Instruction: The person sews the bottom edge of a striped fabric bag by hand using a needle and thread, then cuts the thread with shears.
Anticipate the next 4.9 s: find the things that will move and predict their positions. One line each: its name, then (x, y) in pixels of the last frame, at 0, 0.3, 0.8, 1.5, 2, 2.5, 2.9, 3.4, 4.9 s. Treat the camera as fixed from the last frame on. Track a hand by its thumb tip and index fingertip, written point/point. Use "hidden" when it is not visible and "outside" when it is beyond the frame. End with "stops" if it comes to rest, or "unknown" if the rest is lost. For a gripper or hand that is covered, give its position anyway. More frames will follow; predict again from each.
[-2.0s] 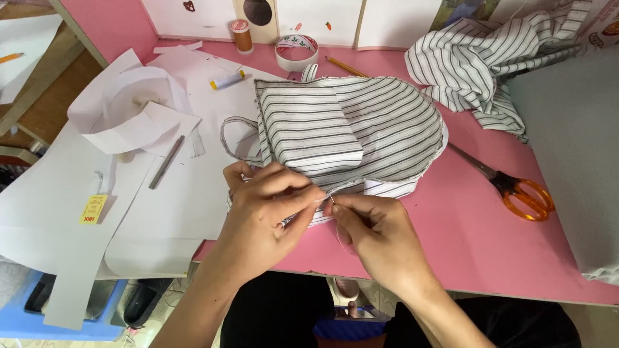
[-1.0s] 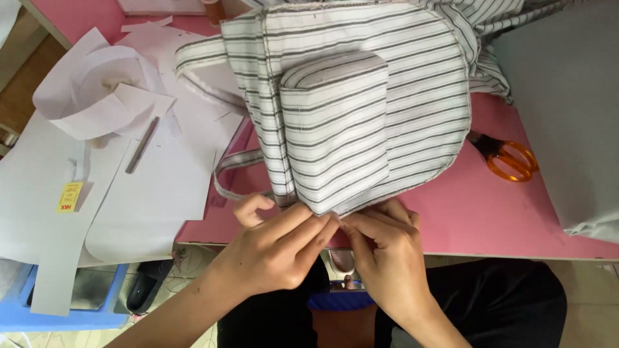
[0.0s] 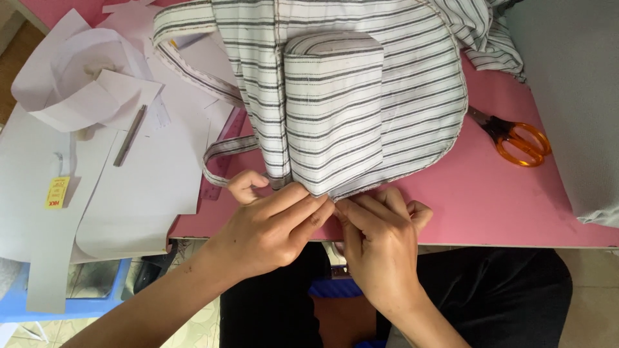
striped fabric backpack: (348, 92) (347, 86) (353, 88) (355, 84) (364, 86) (359, 70) (351, 72) (340, 71) (352, 93)
sewing needle with white thread: hidden hidden hidden hidden hidden (329, 177) (374, 178) hidden (347, 161)
left hand: (312, 196)/(321, 206) (308, 189)/(320, 203) (305, 195)/(320, 205) (312, 184)/(327, 193) (304, 184)/(327, 196) (304, 178)/(323, 187) (310, 168)/(311, 180) (294, 159)/(311, 172) (323, 155)/(330, 158)
right hand: (348, 207)/(331, 205) (355, 205)/(332, 203) (355, 204)/(334, 203) (352, 205)/(339, 194) (345, 202)/(340, 193) (339, 181)/(332, 178) (358, 166)/(351, 171) (320, 161)/(314, 151) (361, 190)/(374, 172)

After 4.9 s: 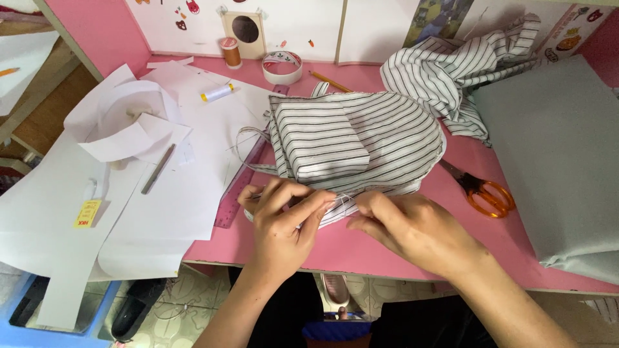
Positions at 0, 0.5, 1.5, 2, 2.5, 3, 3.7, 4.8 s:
striped fabric backpack: (352, 150) (350, 152) (350, 152) (353, 151) (353, 150) (352, 149) (357, 153) (369, 154)
sewing needle with white thread: (346, 201) (339, 229) (323, 286) (339, 205) (336, 201) (336, 200) (343, 229) hidden
left hand: (328, 195)/(334, 197) (316, 195)/(328, 194) (326, 196)/(327, 181) (327, 195)/(328, 188) (326, 191)/(328, 191) (324, 191)/(327, 197) (330, 216)/(335, 224) (346, 237)/(341, 247)
right hand: (357, 225)/(368, 211) (342, 251)/(337, 242) (326, 282)/(313, 288) (340, 218)/(335, 227) (341, 216)/(325, 204) (341, 214)/(324, 202) (351, 237)/(344, 234) (362, 250)/(347, 248)

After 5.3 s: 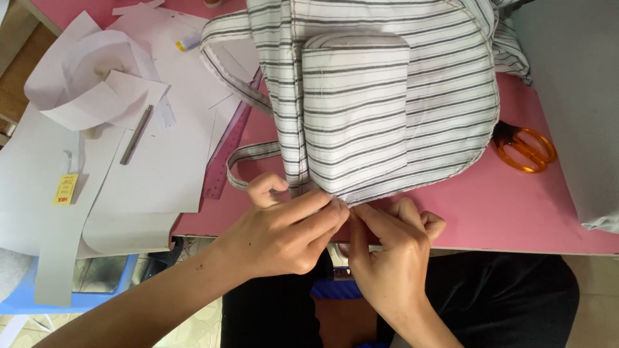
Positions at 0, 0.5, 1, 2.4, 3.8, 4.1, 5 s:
striped fabric backpack: (375, 95) (380, 92) (392, 97) (357, 76) (338, 88) stops
sewing needle with white thread: hidden hidden hidden (325, 176) (342, 240) (441, 146) (462, 142)
left hand: (334, 209)/(338, 218) (326, 204)/(333, 210) (329, 207)/(336, 213) (306, 167)/(314, 182) (296, 148)/(294, 135) (293, 147)/(292, 144) (300, 148)/(305, 157)
right hand: (361, 218)/(347, 210) (356, 216)/(351, 208) (355, 222)/(350, 213) (333, 176)/(327, 171) (350, 246)/(336, 246) (441, 175)/(440, 150) (469, 141)/(470, 139)

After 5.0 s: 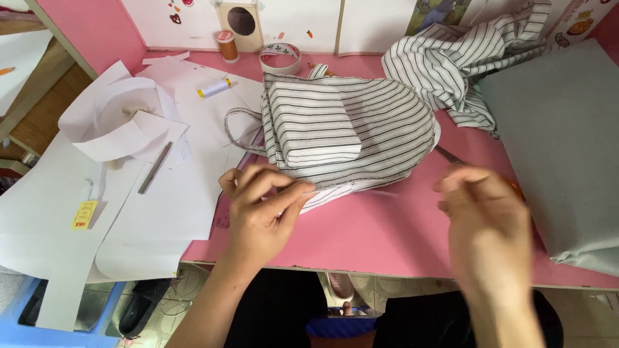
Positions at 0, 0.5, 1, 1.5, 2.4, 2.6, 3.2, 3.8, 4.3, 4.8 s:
striped fabric backpack: (343, 135) (343, 139) (343, 138) (342, 138) (341, 137) (340, 136) (349, 136) (358, 139) (368, 138) (378, 137)
sewing needle with white thread: (440, 184) (328, 200) (323, 186) (323, 186) (323, 185) (322, 184) (343, 219) (355, 235) (354, 234) hidden
left hand: (308, 184)/(313, 191) (311, 185)/(313, 187) (314, 183)/(311, 185) (308, 183)/(314, 182) (305, 183)/(311, 181) (310, 181)/(309, 181) (325, 215)/(333, 214) (334, 236)/(340, 248) (331, 241)/(343, 245) (330, 228)/(346, 230)
right hand: (446, 183)/(446, 182) (334, 214)/(329, 220) (329, 195)/(324, 200) (332, 198)/(320, 189) (330, 197)/(315, 184) (330, 195)/(318, 185) (353, 228)/(344, 221) (359, 244)/(352, 235) stops

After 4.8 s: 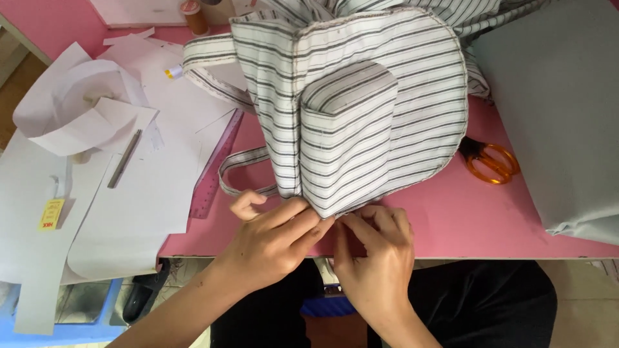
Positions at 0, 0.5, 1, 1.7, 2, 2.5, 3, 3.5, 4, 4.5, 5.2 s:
striped fabric backpack: (358, 111) (369, 116) (359, 110) (375, 122) (378, 111) (357, 106) (353, 116) stops
sewing needle with white thread: hidden hidden hidden hidden hidden (339, 192) (403, 153) (363, 176) (350, 182) (344, 173) (336, 174)
left hand: (309, 215)/(327, 216) (305, 214)/(318, 222) (297, 208)/(313, 214) (292, 212)/(313, 222) (293, 213)/(325, 216) (303, 182)/(326, 196) (293, 182)/(325, 186) (311, 171)/(326, 180) (313, 170)/(323, 178) (312, 168)/(323, 175) (312, 169)/(321, 172)
right hand: (346, 224)/(337, 216) (374, 216)/(374, 210) (334, 212)/(332, 210) (333, 222)/(331, 219) (352, 219)/(351, 210) (346, 196)/(348, 185) (417, 154)/(412, 147) (379, 181)/(364, 171) (361, 187)/(359, 180) (352, 177)/(356, 171) (348, 183)/(348, 159)

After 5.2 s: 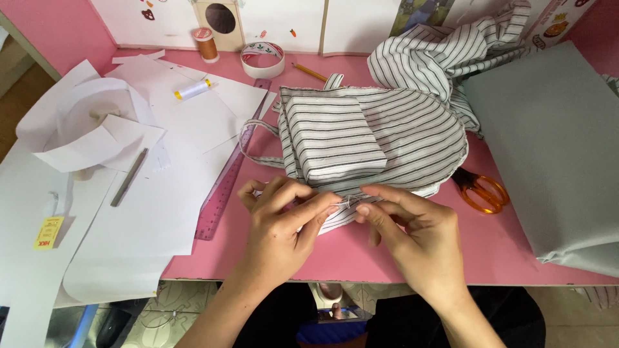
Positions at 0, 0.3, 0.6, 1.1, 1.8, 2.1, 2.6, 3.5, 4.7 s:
striped fabric backpack: (368, 148) (368, 148) (368, 148) (365, 154) (366, 155) (371, 160) (373, 155) (372, 154) (399, 155)
sewing needle with white thread: (350, 203) (343, 204) (341, 204) (361, 232) (314, 290) (364, 244) (368, 222) (342, 209) hidden
left hand: (328, 197)/(337, 200) (328, 198)/(336, 203) (328, 200)/(332, 205) (321, 203)/(334, 205) (327, 206)/(334, 205) (313, 213)/(309, 175) (326, 212)/(330, 207) (331, 207)/(329, 206) (363, 262)/(365, 258)
right hand: (363, 212)/(362, 189) (353, 214)/(349, 183) (346, 215)/(346, 200) (364, 247)/(369, 259) (314, 296)/(324, 306) (373, 254)/(362, 248) (384, 233)/(379, 223) (348, 224)/(336, 218) (378, 264)/(367, 261)

